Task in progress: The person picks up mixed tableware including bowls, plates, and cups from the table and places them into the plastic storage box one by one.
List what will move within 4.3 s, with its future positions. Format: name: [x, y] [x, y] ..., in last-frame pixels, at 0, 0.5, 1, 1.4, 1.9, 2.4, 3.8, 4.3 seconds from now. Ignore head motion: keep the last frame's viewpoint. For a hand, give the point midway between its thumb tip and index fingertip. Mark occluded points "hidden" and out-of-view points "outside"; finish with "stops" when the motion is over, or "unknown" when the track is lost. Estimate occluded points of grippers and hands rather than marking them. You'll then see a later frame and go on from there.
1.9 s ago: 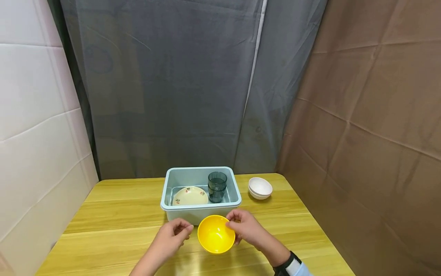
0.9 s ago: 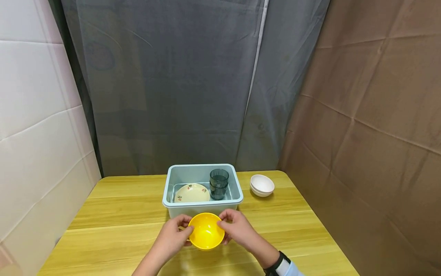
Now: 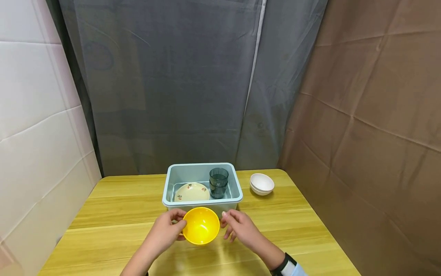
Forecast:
yellow bowl: [201, 225] [193, 208] [187, 183] [192, 174] [192, 172] [191, 176] [193, 191] [194, 191]
left hand: [193, 220] [186, 203] [180, 180] [184, 173] [187, 173] [186, 174] [185, 182] [186, 181]
right hand: [226, 218] [231, 229] [231, 233] [231, 234] [232, 236] [233, 237] [243, 236] [243, 237]

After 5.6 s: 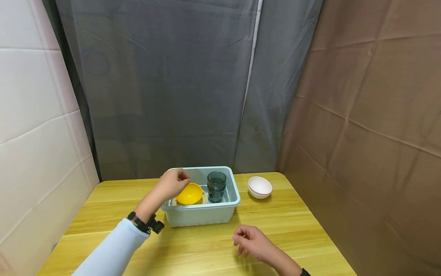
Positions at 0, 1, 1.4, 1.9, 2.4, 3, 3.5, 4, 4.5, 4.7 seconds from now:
left hand: [194, 181] [183, 233] [182, 238] [184, 239] [183, 239] [185, 238] [184, 238] [182, 238] stops
right hand: [238, 239] [239, 236] [240, 236] [259, 217] [276, 191] [276, 190] [276, 185] [278, 181] [280, 184] [279, 185]

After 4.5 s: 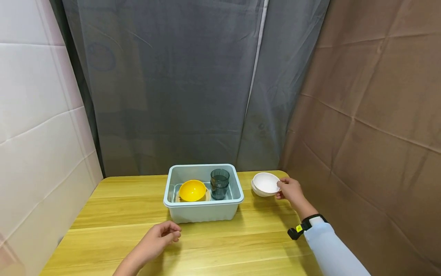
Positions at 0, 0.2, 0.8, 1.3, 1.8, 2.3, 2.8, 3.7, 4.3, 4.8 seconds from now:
white bowl: [267, 183] [266, 185] [265, 191] [260, 197] [251, 203] [239, 210] [225, 215] [206, 221] [204, 222] [201, 226]
left hand: [185, 234] [185, 233] [184, 232] [183, 231] [184, 228] [187, 224] [195, 219] [199, 214] [197, 216] [194, 219]
right hand: [283, 183] [282, 184] [280, 188] [275, 193] [266, 198] [254, 203] [240, 206] [221, 213] [220, 214] [218, 218]

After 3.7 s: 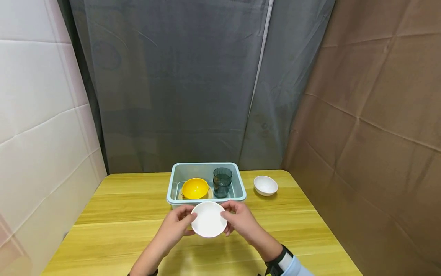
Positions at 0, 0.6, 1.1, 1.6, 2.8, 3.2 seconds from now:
white bowl: [209, 219] [207, 220] [204, 224] [196, 196] [194, 179] [196, 183]
left hand: [202, 212] [200, 214] [197, 217] [189, 191] [189, 173] [190, 176]
right hand: [224, 212] [222, 212] [221, 216] [234, 217] [240, 223] [243, 224]

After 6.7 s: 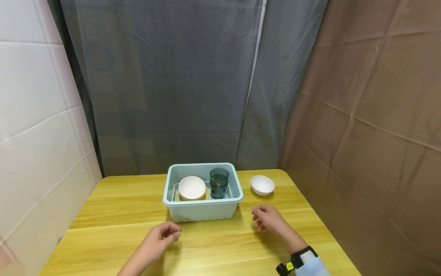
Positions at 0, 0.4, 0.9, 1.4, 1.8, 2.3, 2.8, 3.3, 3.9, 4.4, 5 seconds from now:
white bowl: [263, 185] [263, 185] [263, 185] [261, 185] [261, 185] [262, 186] [262, 180] [262, 178] [262, 186] [252, 199] [231, 210]
left hand: [185, 233] [185, 235] [186, 236] [185, 237] [185, 237] [185, 236] [184, 235] [177, 228] [174, 224] [175, 222] [180, 222]
right hand: [257, 212] [276, 196] [279, 185] [278, 187] [279, 187] [279, 186] [277, 180] [276, 176] [274, 182] [263, 193] [244, 200]

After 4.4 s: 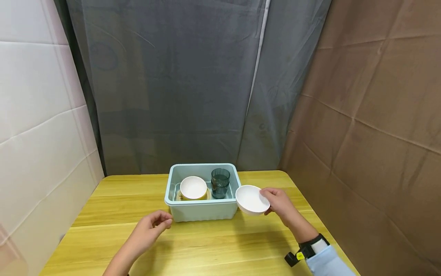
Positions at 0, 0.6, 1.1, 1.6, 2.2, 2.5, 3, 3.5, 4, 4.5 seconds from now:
white bowl: [253, 199] [232, 210] [219, 215] [210, 220] [206, 221] [205, 223] [201, 224] [197, 212] [194, 185] [194, 173]
left hand: [176, 221] [182, 221] [192, 221] [199, 216] [200, 218] [198, 220] [194, 220] [190, 206] [187, 182] [188, 172]
right hand: [264, 193] [245, 201] [231, 205] [224, 212] [222, 215] [220, 217] [220, 219] [230, 221] [233, 224] [234, 229]

